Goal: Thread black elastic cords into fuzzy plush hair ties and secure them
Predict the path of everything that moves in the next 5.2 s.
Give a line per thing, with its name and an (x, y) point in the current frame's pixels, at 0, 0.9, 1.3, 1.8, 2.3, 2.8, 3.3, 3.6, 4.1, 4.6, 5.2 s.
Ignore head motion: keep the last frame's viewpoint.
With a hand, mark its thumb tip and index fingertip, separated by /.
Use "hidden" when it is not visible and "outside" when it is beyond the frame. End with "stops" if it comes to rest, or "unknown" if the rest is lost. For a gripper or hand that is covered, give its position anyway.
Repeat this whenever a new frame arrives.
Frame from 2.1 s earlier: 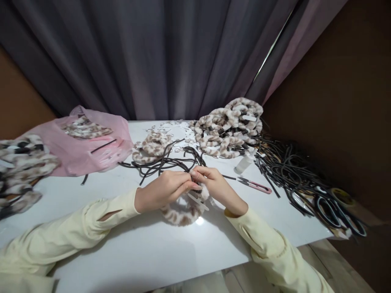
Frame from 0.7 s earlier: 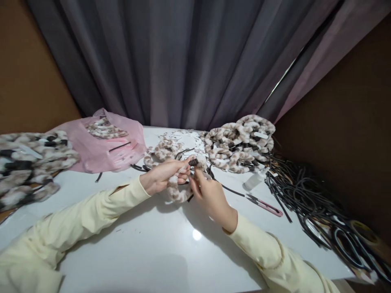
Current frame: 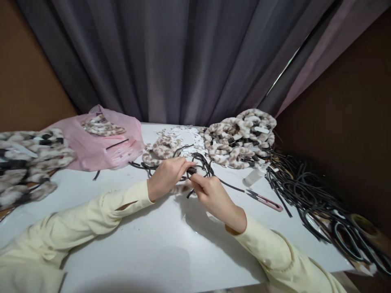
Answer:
spotted plush hair tie: (183, 186) (188, 191) (198, 190) (193, 189) (185, 198) (177, 206) (174, 210) (174, 212) (173, 210) (179, 213) (185, 229)
black elastic cord: (191, 175) (200, 176) (199, 187) (194, 186) (192, 189) (189, 199) (186, 191) (191, 194) (191, 193) (191, 197) (191, 210)
left hand: (192, 165)/(190, 171) (198, 176)/(192, 184) (193, 192)/(188, 197) (186, 199)/(181, 202) (178, 192)/(187, 193) (184, 191)/(185, 198) (186, 181)/(175, 192) (187, 188)/(176, 195) (186, 185)/(176, 197) (182, 194)/(183, 200) (183, 224)/(183, 223)
right hand: (192, 182)/(195, 193) (196, 168)/(198, 176) (195, 184)/(195, 190) (193, 191)/(190, 188) (196, 190)/(190, 190) (194, 193)/(189, 190) (195, 193)/(184, 182) (196, 193)/(183, 187) (203, 193)/(192, 198) (198, 190)/(192, 194) (190, 217)/(191, 215)

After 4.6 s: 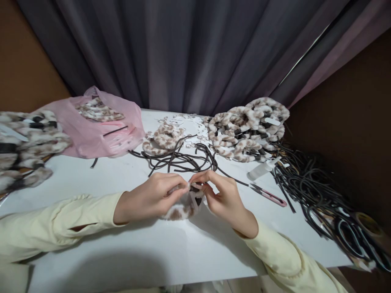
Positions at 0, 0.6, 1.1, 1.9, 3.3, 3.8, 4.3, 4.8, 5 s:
spotted plush hair tie: (182, 207) (187, 223) (179, 187) (176, 194) (172, 197) (171, 198) (171, 198) (175, 195) (174, 193)
black elastic cord: (195, 190) (195, 204) (197, 182) (195, 181) (192, 186) (192, 186) (191, 186) (192, 184) (192, 183)
left hand: (186, 187)/(187, 194) (186, 219)/(186, 216) (198, 176)/(187, 190) (195, 183)/(197, 185) unknown
right hand: (204, 183)/(196, 188) (193, 211)/(194, 209) (202, 187)/(192, 182) (197, 187)/(198, 173) (196, 189)/(198, 181) (195, 189)/(199, 186) (194, 190)/(195, 181) (194, 188)/(201, 196) (194, 185)/(200, 198)

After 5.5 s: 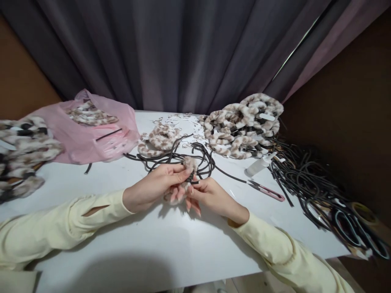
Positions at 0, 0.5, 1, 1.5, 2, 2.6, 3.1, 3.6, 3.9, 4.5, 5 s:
spotted plush hair tie: (181, 181) (180, 180) (178, 181) (176, 182) (176, 183) (174, 183) (176, 181) (175, 180) (176, 179) (179, 183) (180, 185)
black elastic cord: (194, 182) (192, 183) (191, 184) (189, 186) (188, 187) (188, 188) (192, 191) (190, 184) (192, 186) stops
pink thread snips: (266, 190) (266, 190) (264, 194) (199, 202) (197, 201) (196, 200) (197, 201) (207, 199) (201, 203) stops
left hand: (195, 169)/(189, 184) (193, 175)/(193, 186) (193, 174)/(194, 181) (195, 179)/(194, 184) (195, 179)/(194, 184) (193, 179)/(190, 182) (196, 183)/(192, 181) (195, 178)/(190, 180) (196, 181)/(191, 181) (199, 185)/(197, 189) (198, 183)/(199, 190)
right hand: (183, 188)/(183, 206) (259, 184)/(252, 177) (265, 198)/(259, 198) (203, 204)/(200, 192) (201, 203)/(198, 191) (198, 201)/(195, 191) (196, 200)/(193, 189) (201, 198)/(204, 206) (197, 202)/(212, 220) (199, 199)/(209, 219) (199, 202)/(204, 216)

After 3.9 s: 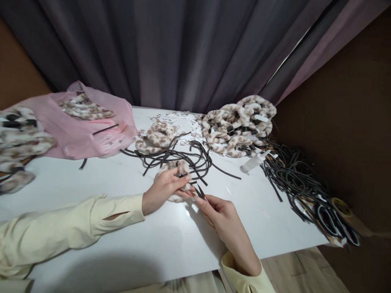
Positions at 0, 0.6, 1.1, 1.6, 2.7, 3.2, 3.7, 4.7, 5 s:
spotted plush hair tie: (175, 176) (178, 179) (180, 181) (178, 181) (173, 187) (181, 201) (182, 203) (185, 198) (183, 197)
black elastic cord: (191, 182) (192, 185) (192, 184) (190, 184) (190, 195) (194, 208) (195, 206) (196, 211) (195, 210)
pink thread snips: (203, 196) (203, 195) (201, 195) (199, 199) (206, 221) (209, 217) (212, 214) stops
left hand: (196, 177)/(190, 177) (199, 181)/(195, 185) (197, 179)/(197, 186) (195, 178)/(195, 186) (192, 208)/(191, 216) (198, 211)/(195, 221) (198, 210)/(199, 203) (198, 207)/(196, 211) (193, 211)/(190, 219)
right hand: (196, 197)/(210, 215) (198, 195)/(207, 213) (198, 197)/(202, 211) (195, 201)/(201, 214) (213, 222)/(189, 204) (203, 212)/(193, 214) (204, 208)/(195, 208) (210, 211)/(198, 203) (208, 210)/(194, 202)

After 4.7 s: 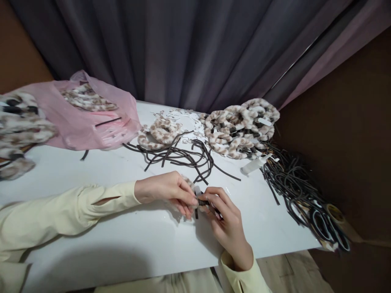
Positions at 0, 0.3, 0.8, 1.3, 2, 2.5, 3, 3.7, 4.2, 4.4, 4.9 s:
spotted plush hair tie: (186, 195) (185, 194) (180, 200) (183, 194) (177, 185) (186, 184) (190, 191) (192, 190) (190, 189) (189, 189) (188, 185)
black elastic cord: (197, 208) (196, 208) (198, 201) (196, 204) (201, 201) (205, 203) (209, 208) (201, 195) (202, 194) (202, 195) (201, 192)
pink thread snips: (215, 211) (215, 212) (215, 221) (218, 220) (218, 202) (222, 202) (218, 209) (235, 193) stops
left hand: (200, 205)/(197, 209) (194, 208)/(192, 216) (200, 200)/(194, 207) (200, 210)/(190, 215) (194, 206)/(184, 218) (195, 213)/(198, 213) (218, 217)/(207, 217) (209, 192)/(205, 201) (209, 189)/(202, 201) (209, 188)/(201, 203) (206, 185)/(200, 197)
right hand: (211, 210)/(200, 201) (208, 208)/(196, 200) (210, 212)/(195, 210) (214, 210)/(196, 212) (200, 205)/(199, 197) (202, 206)/(214, 193) (202, 216)/(213, 198) (228, 190)/(230, 191) (208, 200)/(207, 206) (207, 201)/(201, 206) (220, 193)/(214, 193)

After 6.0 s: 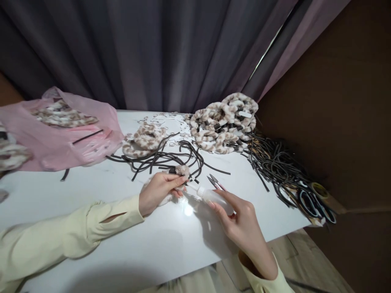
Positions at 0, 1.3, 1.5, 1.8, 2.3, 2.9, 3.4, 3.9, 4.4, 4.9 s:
spotted plush hair tie: (176, 181) (176, 181) (176, 181) (176, 181) (180, 172) (180, 174) stops
black elastic cord: (186, 182) (186, 184) (186, 184) (185, 184) (193, 180) stops
pink thread snips: (218, 186) (218, 186) (218, 186) (217, 186) (210, 190) (195, 192) (194, 191) (195, 193) stops
small translucent glue bottle: (212, 198) (247, 172) (245, 175) stops
left hand: (190, 178)/(188, 186) (189, 177)/(188, 185) (189, 177)/(187, 186) (189, 177)/(188, 186) (194, 167)/(194, 179) (195, 172)/(192, 189) stops
right hand: (212, 200)/(208, 194) (237, 175)/(237, 169) (241, 182)/(248, 175) (220, 189)/(222, 188) (209, 194)/(206, 195) (193, 191)/(185, 197) (193, 190)/(186, 199) (195, 193)/(188, 204) (195, 190)/(188, 201) (197, 191)/(196, 211)

